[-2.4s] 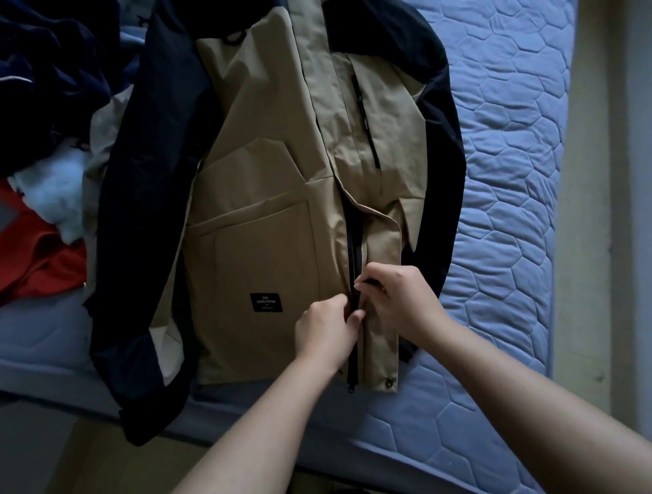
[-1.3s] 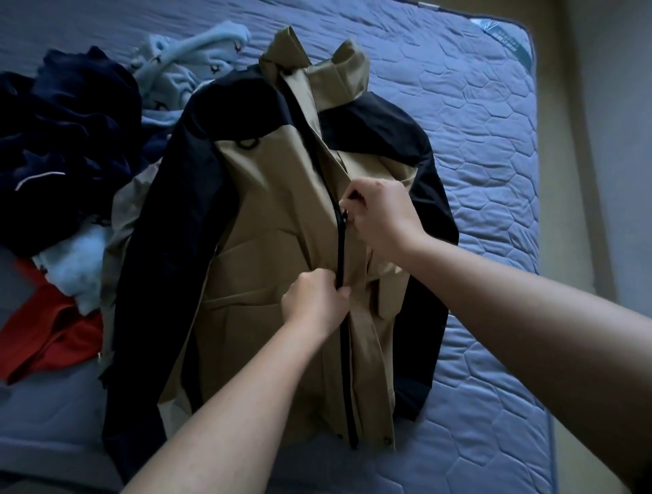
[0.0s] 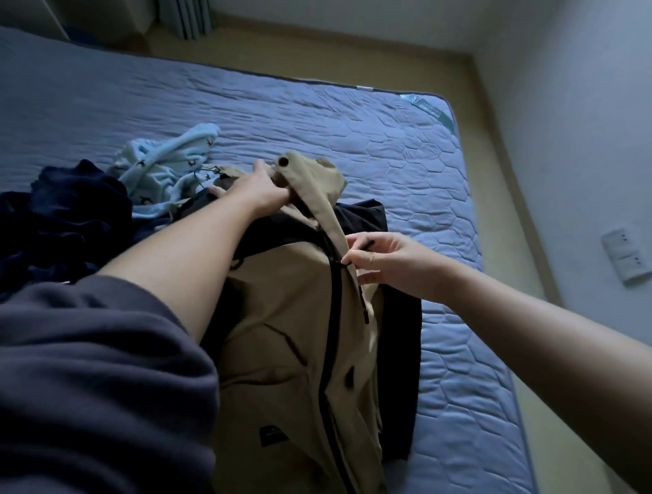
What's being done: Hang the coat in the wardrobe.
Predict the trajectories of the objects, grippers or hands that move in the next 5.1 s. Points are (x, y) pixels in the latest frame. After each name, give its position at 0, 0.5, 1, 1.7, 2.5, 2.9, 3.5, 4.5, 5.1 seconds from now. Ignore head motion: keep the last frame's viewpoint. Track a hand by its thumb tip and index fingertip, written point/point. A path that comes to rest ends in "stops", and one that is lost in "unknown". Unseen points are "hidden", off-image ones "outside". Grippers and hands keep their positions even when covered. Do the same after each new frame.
tan and black jacket: (306, 321) (322, 329) (338, 452) hidden hidden hidden hidden hidden hidden
left hand: (296, 190)/(263, 173) (308, 168)/(295, 192) unknown
right hand: (343, 256)/(344, 263) (364, 293)/(381, 295) (520, 142)/(524, 132) unknown

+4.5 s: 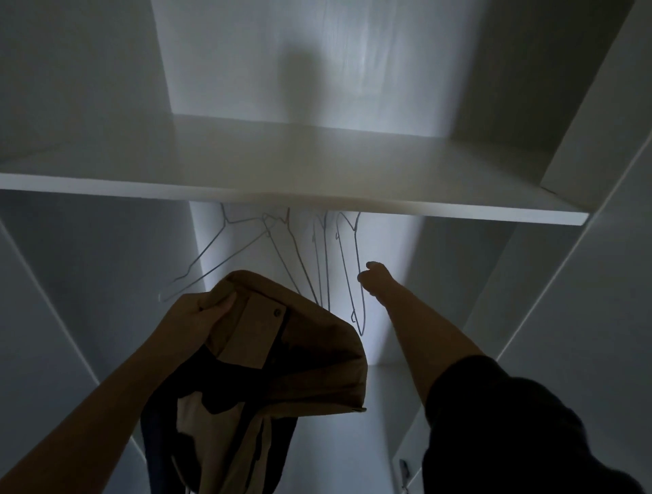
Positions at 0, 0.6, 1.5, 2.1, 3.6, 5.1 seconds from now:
tan and black jacket: (250, 397) (254, 386) outside outside outside outside
white wire hanger: (351, 267) (366, 272) (424, 381) outside outside outside
left hand: (234, 294)/(238, 315) (234, 288)/(241, 306) (218, 354)/(222, 376) (291, 491)/outside (318, 346)/(386, 424) (536, 455)/outside
right hand: (364, 274)/(364, 267) (368, 252)/(354, 245) (463, 369)/(464, 405) unknown

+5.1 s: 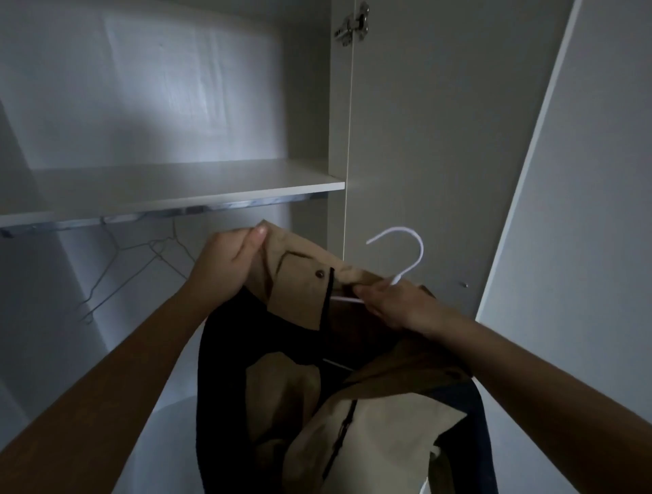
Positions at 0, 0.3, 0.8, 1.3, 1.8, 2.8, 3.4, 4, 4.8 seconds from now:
tan and black jacket: (331, 392) (340, 394) (347, 393) (352, 409) (347, 411) (322, 365) (282, 300) (271, 282) (269, 293)
white wire hanger: (377, 295) (367, 275) (356, 252) (348, 256) (343, 261) (316, 260) (279, 235) (267, 218) (265, 228)
left hand: (260, 227)/(261, 256) (296, 248)/(299, 268) (297, 257)/(288, 266) (343, 376)/(343, 380) (338, 379)/(341, 391) (292, 358)/(297, 367) (266, 302)/(271, 305) (256, 282)/(263, 282) (257, 296)/(264, 295)
right hand: (354, 287)/(370, 311) (359, 267)/(358, 285) (345, 241)/(354, 263) (339, 245)/(339, 266) (331, 254)/(338, 269) (318, 261)/(318, 272) (282, 233)/(281, 239) (267, 220)/(266, 221) (263, 245)/(260, 241)

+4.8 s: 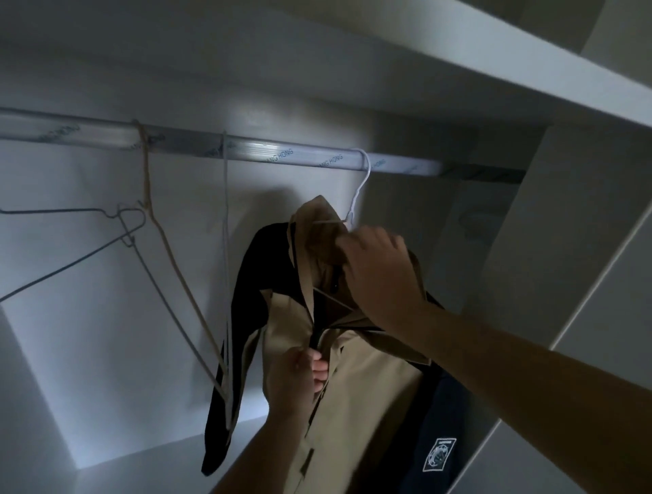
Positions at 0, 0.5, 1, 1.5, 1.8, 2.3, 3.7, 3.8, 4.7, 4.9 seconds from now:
tan and black jacket: (341, 367) (327, 380) (336, 371) (342, 353) (343, 357) (342, 366) (349, 349) (348, 347) (359, 368) (354, 374)
left hand: (306, 355)/(323, 359) (290, 348)/(301, 360) (321, 332)/(318, 329) (325, 348)/(321, 358) (311, 359)/(310, 369) (308, 361)/(309, 375) (292, 211)/(284, 217) (285, 203)/(281, 214) (351, 250)/(347, 252) (356, 237)/(363, 236)
right hand: (348, 257)/(340, 247) (302, 330)/(294, 324) (307, 312)/(314, 321) (339, 250)/(354, 267) (353, 225)/(364, 241) (381, 260)/(376, 232) (400, 229)/(402, 247) (405, 233)/(407, 250) (387, 310)/(399, 334) (375, 346)/(382, 346)

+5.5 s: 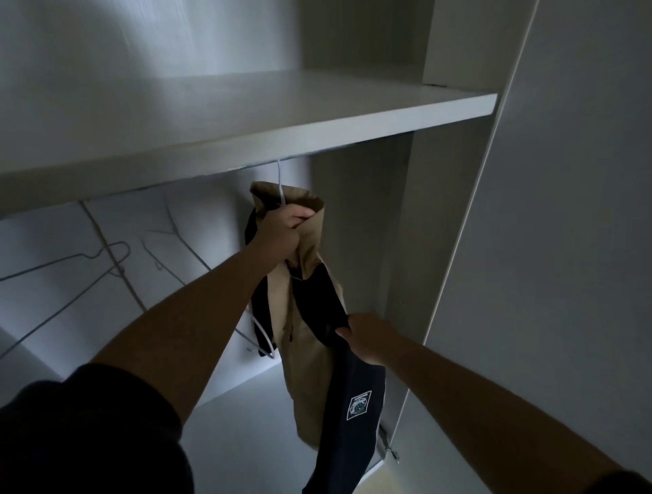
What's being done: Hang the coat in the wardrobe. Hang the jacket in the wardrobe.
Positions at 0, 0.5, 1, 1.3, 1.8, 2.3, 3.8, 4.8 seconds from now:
tan and black jacket: (316, 341) (320, 346) (316, 349) (290, 319) (290, 319) hidden hidden hidden
left hand: (291, 231)/(310, 214) (289, 219)/(296, 196) (307, 234)/(306, 205) (380, 357)/(395, 343) unknown
right hand: (337, 326)/(347, 330) (342, 324)/(351, 330) (343, 335)/(346, 323) (425, 394)/(421, 358) unknown

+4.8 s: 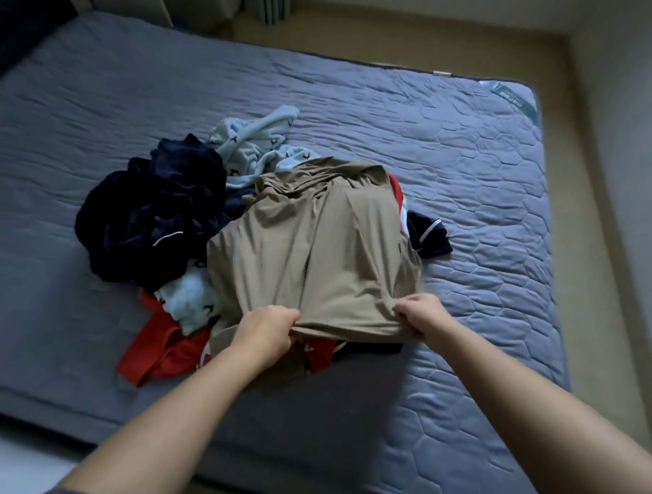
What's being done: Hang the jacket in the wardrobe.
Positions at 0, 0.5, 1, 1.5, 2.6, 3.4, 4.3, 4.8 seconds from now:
khaki coat: (321, 255) (357, 317) (338, 303) (327, 292) (413, 324) hidden hidden hidden
left hand: (292, 326)/(294, 321) (378, 438)/(381, 440) (311, 336)/(303, 313) (275, 242)/(273, 250) (409, 247)/(414, 249) unknown
right hand: (395, 310)/(391, 312) (529, 425)/(518, 422) (410, 346)/(408, 333) (362, 267)/(362, 253) (462, 287)/(465, 307) unknown

